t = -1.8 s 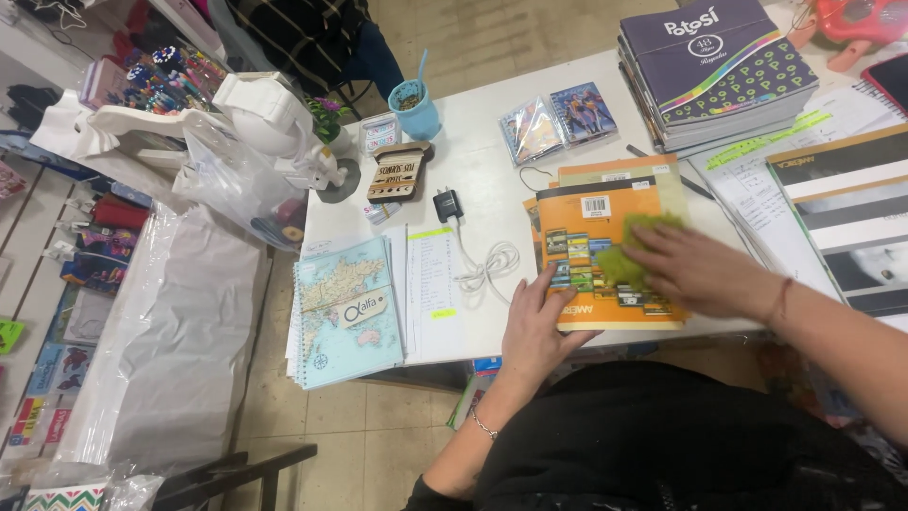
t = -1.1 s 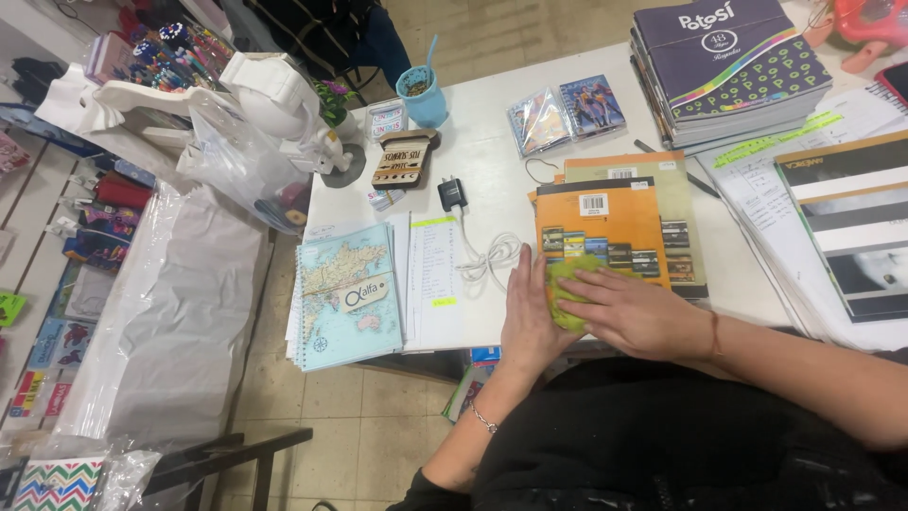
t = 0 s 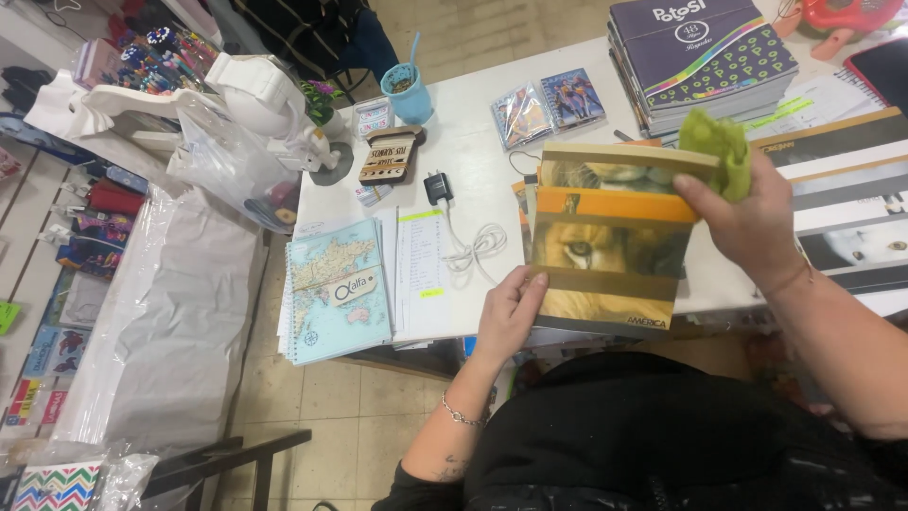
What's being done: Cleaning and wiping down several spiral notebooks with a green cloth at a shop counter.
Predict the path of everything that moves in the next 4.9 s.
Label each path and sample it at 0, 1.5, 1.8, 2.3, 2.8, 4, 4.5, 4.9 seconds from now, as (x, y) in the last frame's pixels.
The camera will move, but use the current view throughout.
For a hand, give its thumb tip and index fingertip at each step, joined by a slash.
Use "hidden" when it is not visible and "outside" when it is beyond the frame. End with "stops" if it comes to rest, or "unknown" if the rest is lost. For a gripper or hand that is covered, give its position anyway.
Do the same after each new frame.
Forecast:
green cloth: (717, 149) (688, 303) outside outside outside (598, 253) (629, 163) (600, 276)
orange lion-cover notebook: (613, 241) (576, 229) (705, 203) (820, 209) (845, 203) stops
left hand: (541, 277)/(545, 273) (550, 265)/(534, 237) (675, 249)/(666, 223) (841, 253)/(788, 222) (802, 279)/(780, 235) (578, 311)/(578, 293) (579, 310)/(582, 286) (588, 318)/(566, 276)
right hand: (689, 184)/(702, 151) (725, 321)/(688, 297) outside outside outside (599, 289)/(578, 253) (619, 195)/(619, 163) (606, 317)/(581, 282)

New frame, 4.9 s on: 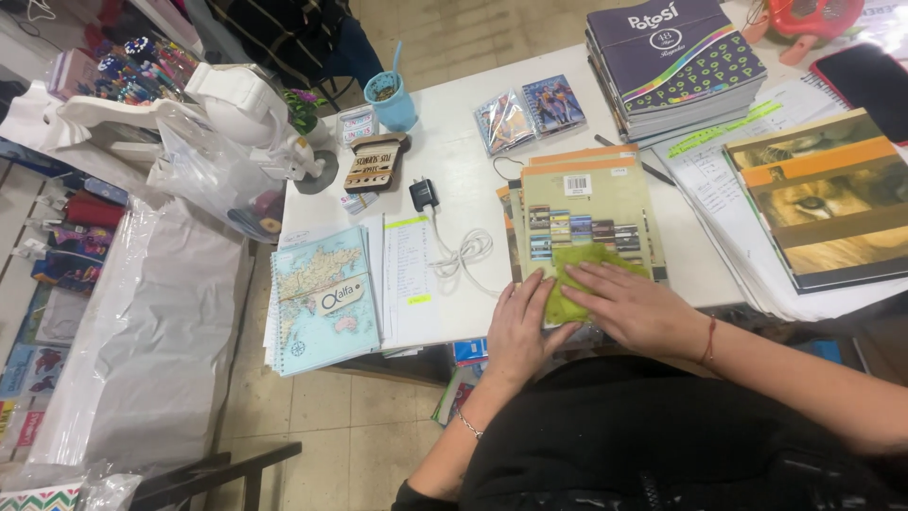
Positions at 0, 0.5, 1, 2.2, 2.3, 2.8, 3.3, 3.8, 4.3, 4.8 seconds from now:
green cloth: (585, 278) (626, 284) (742, 199) (545, 227) (541, 278) (616, 233) (679, 306) outside outside outside
beige giraffe-cover notebook: (587, 234) (581, 235) (609, 219) (592, 245) (591, 240) (582, 242) (564, 198) (842, 142) outside outside
left hand: (574, 322)/(550, 281) (567, 318)/(572, 306) (519, 295)/(472, 253) (514, 286)/(510, 266) (514, 287)/(509, 266) (509, 285)/(504, 265) (499, 277)/(498, 256) (721, 253)/(713, 231) (774, 185)/(782, 195) (809, 225)/(779, 204)
right hand: (593, 320)/(566, 285) (646, 314)/(622, 286) (725, 211)/(727, 182) (556, 265)/(531, 233) (565, 306)/(529, 278) (626, 273)/(599, 244) (715, 312)/(680, 297) outside outside outside

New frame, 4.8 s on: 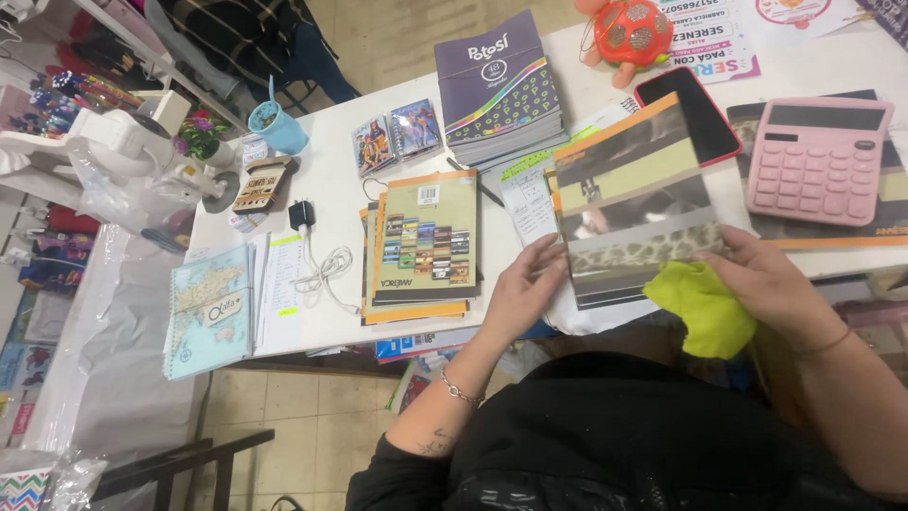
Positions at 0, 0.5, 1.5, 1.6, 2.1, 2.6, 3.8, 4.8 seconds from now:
green cloth: (701, 305) (731, 315) (393, 269) (393, 237) (413, 298) (419, 217) (439, 282) (420, 307)
beige giraffe-cover notebook: (636, 202) (622, 221) stops
beige giraffe-cover notebook: (427, 237) (427, 237) (427, 237) (427, 237) (427, 237) (427, 237) (413, 256) (389, 273)
left hand: (563, 265)/(564, 240) (586, 314)/(581, 274) (384, 345)/(373, 326) (381, 346)/(372, 328) (382, 344)/(373, 328) (381, 342)/(375, 324) (384, 327)/(383, 313) (327, 316)/(297, 289)
right hand: (705, 256)/(687, 240) (712, 264)/(740, 229) (389, 308)/(377, 282) (383, 279)/(374, 253) (412, 340)/(399, 310) (416, 259)/(398, 234) (424, 338)/(421, 298) (431, 322)/(414, 296)

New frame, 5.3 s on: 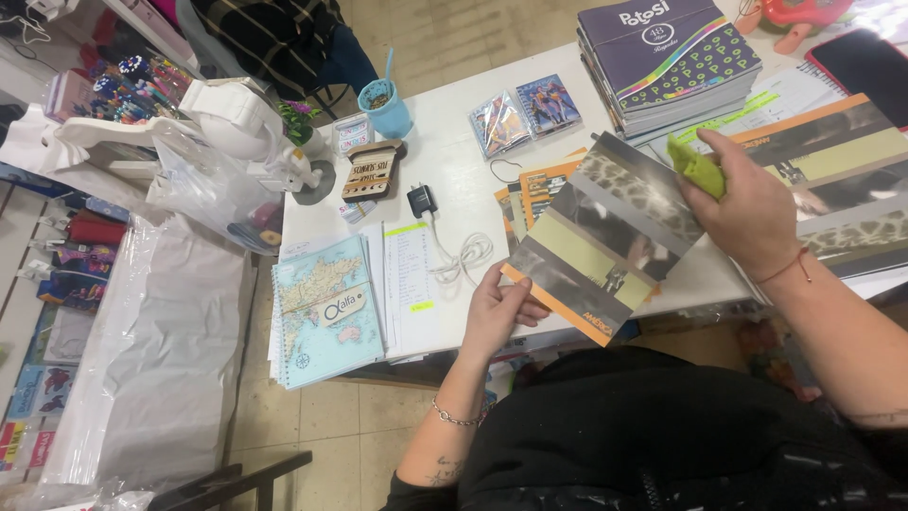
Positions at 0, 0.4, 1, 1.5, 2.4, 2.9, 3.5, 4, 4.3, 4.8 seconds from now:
green cloth: (698, 168) (558, 266) (574, 244) (635, 219) outside outside outside outside outside outside
beige giraffe-cover notebook: (607, 238) (618, 252) (608, 251) (590, 260) (751, 232) (856, 184) (841, 189) (835, 191) stops
left hand: (524, 280)/(522, 261) (525, 288)/(518, 265) (525, 284)/(517, 265) (524, 284)/(514, 264) (661, 287)/(662, 252) (820, 253)/(802, 223) (786, 244)/(744, 212) (810, 234)/(761, 204) (803, 242)/(756, 207) (664, 281)/(661, 265)
right hand: (672, 192)/(696, 138) (553, 303)/(533, 259) (563, 298)/(551, 249) (622, 265)/(602, 229) outside outside outside outside outside outside

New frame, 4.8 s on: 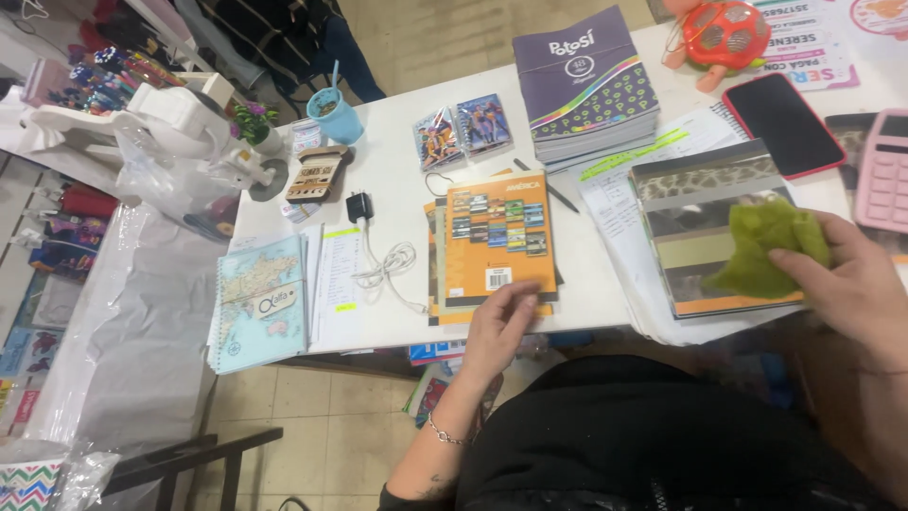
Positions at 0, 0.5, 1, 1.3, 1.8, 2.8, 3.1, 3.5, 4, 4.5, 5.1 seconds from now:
green cloth: (769, 247) (484, 280) (462, 187) (486, 262) (533, 186) (564, 277) (538, 287) (492, 300) (460, 280) (477, 265) (543, 314)
orange lion-cover notebook: (498, 238) (498, 238) (498, 238) (498, 238) (498, 238) (492, 245) (476, 240) (441, 230) (499, 275) (485, 274) (474, 252)
left hand: (534, 303)/(538, 288) (466, 326)/(458, 314) (466, 332)/(457, 312) (466, 328)/(457, 311) (466, 330)/(459, 309) (472, 318)/(458, 285) (481, 326)/(456, 280) (427, 282)/(432, 276) (461, 326)/(475, 314) (457, 321)/(474, 316) (440, 310)/(455, 303)
right hand: (775, 254)/(779, 217) (478, 329)/(465, 286) (449, 219)/(443, 195) (481, 302)/(465, 270) (531, 216)/(522, 188) (565, 261)/(549, 257) (548, 275)/(526, 265) (515, 291)/(491, 278) (469, 311)/(442, 288) (479, 304)/(457, 278) (571, 320)/(548, 313)

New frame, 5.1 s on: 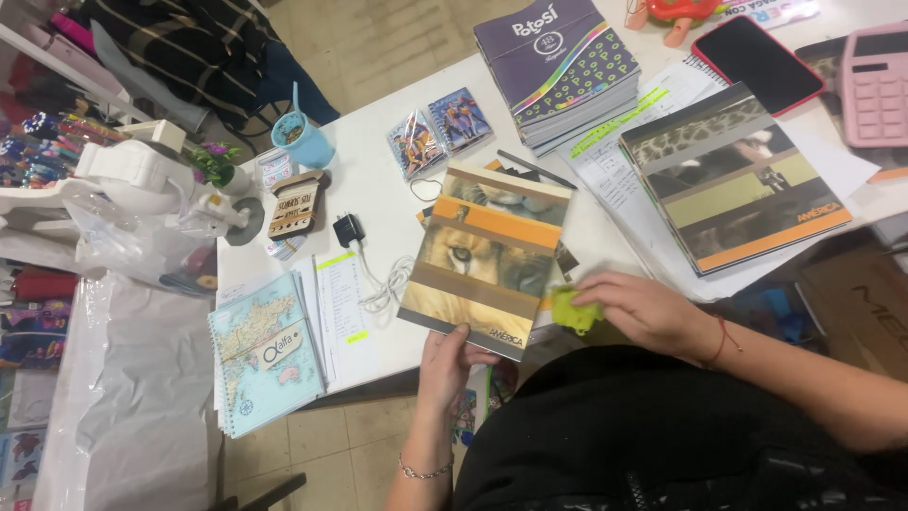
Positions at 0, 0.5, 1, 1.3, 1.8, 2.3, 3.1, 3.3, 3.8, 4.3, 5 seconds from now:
green cloth: (575, 308) (722, 335) (883, 224) outside outside outside (890, 229) (884, 233) (750, 211) (478, 282) (484, 286)
orange lion-cover notebook: (485, 258) (634, 203) (713, 115) (743, 114) (778, 90) (724, 164) (700, 163) (700, 172) (722, 179) stops
left hand: (463, 327)/(477, 316) (613, 289)/(620, 272) (681, 226)/(664, 198) (731, 249)/(706, 201) (734, 273)/(724, 219) (655, 199)/(646, 169) (632, 194)/(640, 178) (657, 219)/(651, 196) (560, 299)/(560, 284) (485, 347)/(478, 335) (480, 348)/(472, 338)
right hand: (607, 308)/(580, 306) (691, 288)/(666, 282) (846, 173)/(850, 164) (896, 149)/(871, 127) outside/(907, 98) outside/(863, 201) (847, 166)/(821, 162) (833, 173)/(818, 165) (741, 198)/(729, 160) (489, 331)/(467, 309) (497, 321)/(472, 312)

